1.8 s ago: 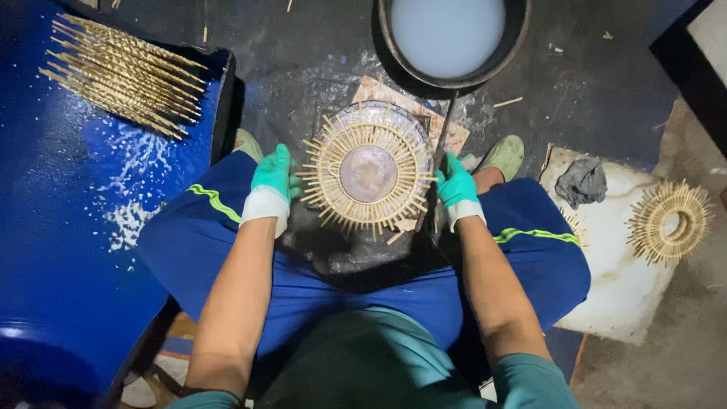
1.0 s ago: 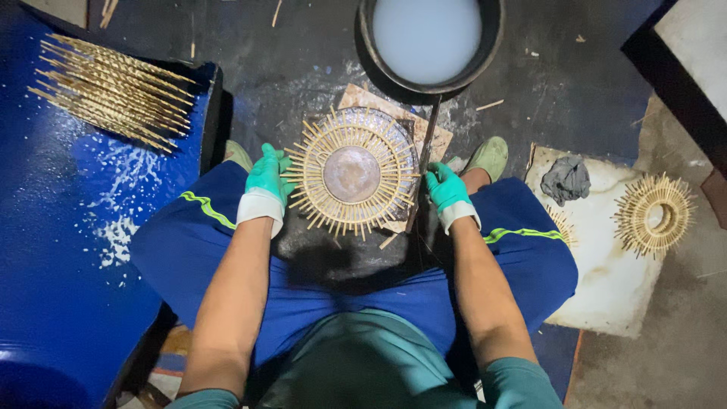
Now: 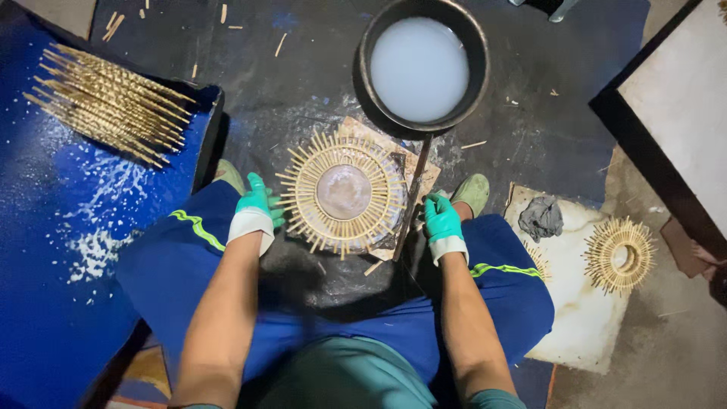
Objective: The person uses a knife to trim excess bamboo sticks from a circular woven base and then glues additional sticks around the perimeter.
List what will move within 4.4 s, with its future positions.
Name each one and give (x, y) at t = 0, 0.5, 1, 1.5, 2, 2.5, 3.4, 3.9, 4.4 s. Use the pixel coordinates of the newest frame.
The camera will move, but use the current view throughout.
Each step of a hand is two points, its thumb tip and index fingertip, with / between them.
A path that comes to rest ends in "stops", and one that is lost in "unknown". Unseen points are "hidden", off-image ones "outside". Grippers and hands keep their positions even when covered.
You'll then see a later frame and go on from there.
long dark metal knife: (413, 195) (413, 195) (413, 195) (413, 195) (413, 195) (424, 196) (403, 212) (468, 231) (418, 290)
left hand: (252, 175)/(272, 191) (298, 181)/(278, 164) (354, 216)/(350, 173) (359, 221)/(361, 174) stops
right hand: (426, 201)/(426, 196) (423, 202)/(424, 197) (423, 202)/(424, 198) (423, 199)/(425, 194) (426, 193)/(429, 190) (415, 196)/(421, 191) (426, 177)/(406, 184) (467, 223)/(461, 214) (420, 275)/(417, 250)

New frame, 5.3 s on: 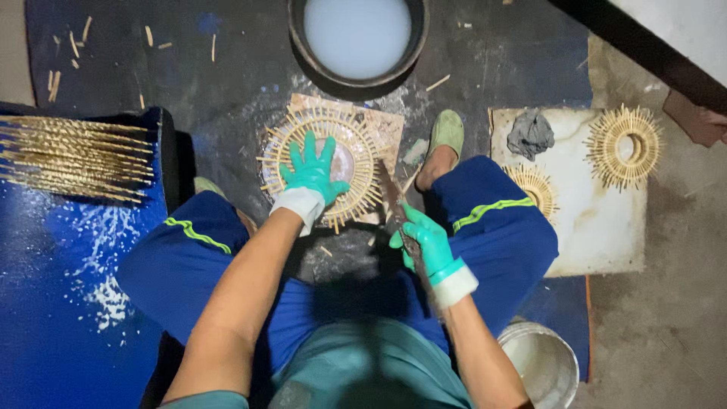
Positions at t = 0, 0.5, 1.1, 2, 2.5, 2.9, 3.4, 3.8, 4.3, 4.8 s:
woven bamboo sunburst ring with center disc: (325, 166) (329, 177) (323, 181) (331, 205) (329, 186) (322, 179) (323, 175) (328, 185) (331, 187) (337, 193)
long dark metal knife: (407, 233) (419, 193) (391, 166) stops
left hand: (345, 194)/(330, 143) (335, 188)/(318, 149) (338, 175)/(326, 147) (327, 171)/(331, 145) (313, 135)/(308, 133) (247, 147)/(236, 138) (329, 187)/(304, 146) (327, 186)/(292, 141) (329, 200)/(290, 163) (331, 205)/(290, 168)
right hand: (410, 228)/(402, 206) (409, 175)/(419, 149) (368, 169)/(378, 165) (338, 160)/(352, 163) (331, 131)/(341, 133) (436, 102)/(440, 115) (341, 151)/(362, 153) (366, 127)/(387, 144) (382, 122)/(398, 142) (366, 138)/(386, 145)

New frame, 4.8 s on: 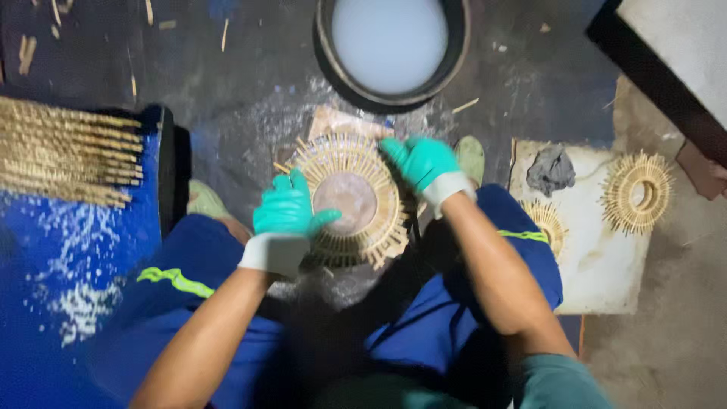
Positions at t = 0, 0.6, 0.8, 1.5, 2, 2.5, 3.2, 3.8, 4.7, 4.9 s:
woven bamboo sunburst ring with center disc: (344, 202) (343, 192) (335, 187) (331, 162) (324, 162) (317, 160) (395, 160) (455, 179) (317, 165) (317, 164)
long dark metal knife: (411, 207) (411, 207) (411, 207) (411, 207) (411, 207) (411, 207) (411, 207) (394, 174) (378, 144) (395, 147)
left hand: (337, 217)/(292, 167) (308, 192)/(271, 161) (285, 179)/(251, 152) (261, 143)/(255, 157) (241, 152)/(252, 176) (264, 172)/(241, 186) (382, 181)/(386, 171) (452, 185)/(470, 166) (331, 181)/(318, 138) (335, 175)/(321, 134)
right hand: (384, 145)/(403, 152) (411, 132)/(434, 153) (418, 115)/(436, 142) (359, 156)/(367, 172) (363, 163)/(363, 172) (358, 168)/(363, 173) (405, 131)/(389, 163) (468, 114)/(442, 124) (374, 157)/(389, 150) (390, 152)/(389, 156)

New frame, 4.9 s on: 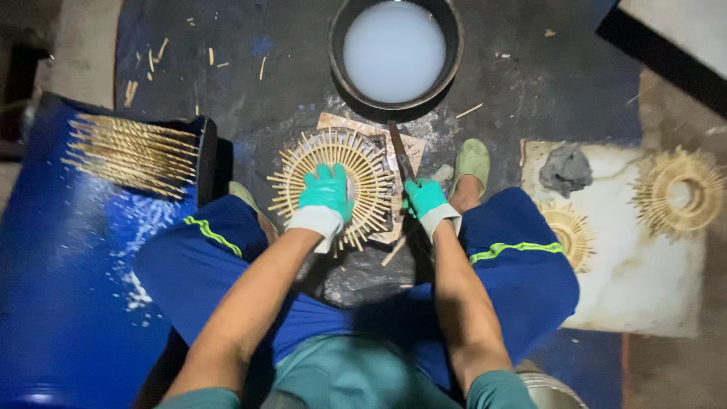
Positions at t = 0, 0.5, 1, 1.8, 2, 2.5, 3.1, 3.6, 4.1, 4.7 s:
long dark metal knife: (409, 180) (510, 202) (421, 250) (420, 248) (420, 246) (419, 248) (420, 251) (417, 245) (423, 257) (430, 256)
left hand: (348, 198)/(337, 164) (348, 200)/(338, 160) (349, 199)/(348, 165) (348, 195)/(353, 168) (351, 188)/(353, 168) (349, 198)/(349, 164) (345, 196)/(349, 168) (343, 195)/(351, 169) (368, 203)/(359, 168) (363, 207)/(356, 164)
right hand: (407, 186)/(408, 191) (456, 209)/(485, 169) (416, 227)/(414, 210) (420, 225)/(416, 212) (423, 224)/(421, 207) (415, 227)/(411, 213) (422, 224)/(418, 210) (417, 223)/(412, 210) (423, 233)/(418, 218) (427, 231)/(420, 217)

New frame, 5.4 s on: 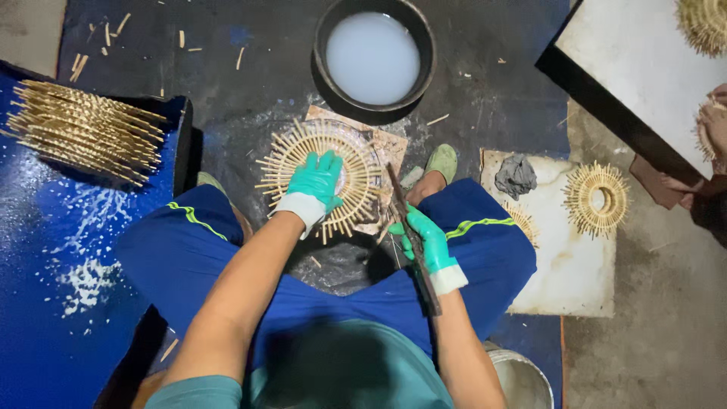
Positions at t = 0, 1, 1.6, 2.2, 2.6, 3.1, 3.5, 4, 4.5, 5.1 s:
long dark metal knife: (413, 240) (399, 247) (403, 239) (407, 236) (406, 248) (405, 241) stops
left hand: (339, 203)/(340, 158) (338, 198)/(336, 156) (337, 201)/(339, 162) (337, 201)/(316, 158) (343, 189)/(324, 152) (340, 186)/(327, 146) (340, 188)/(331, 148) (339, 188)/(336, 150) (339, 192)/(334, 155) (339, 194)/(339, 157)

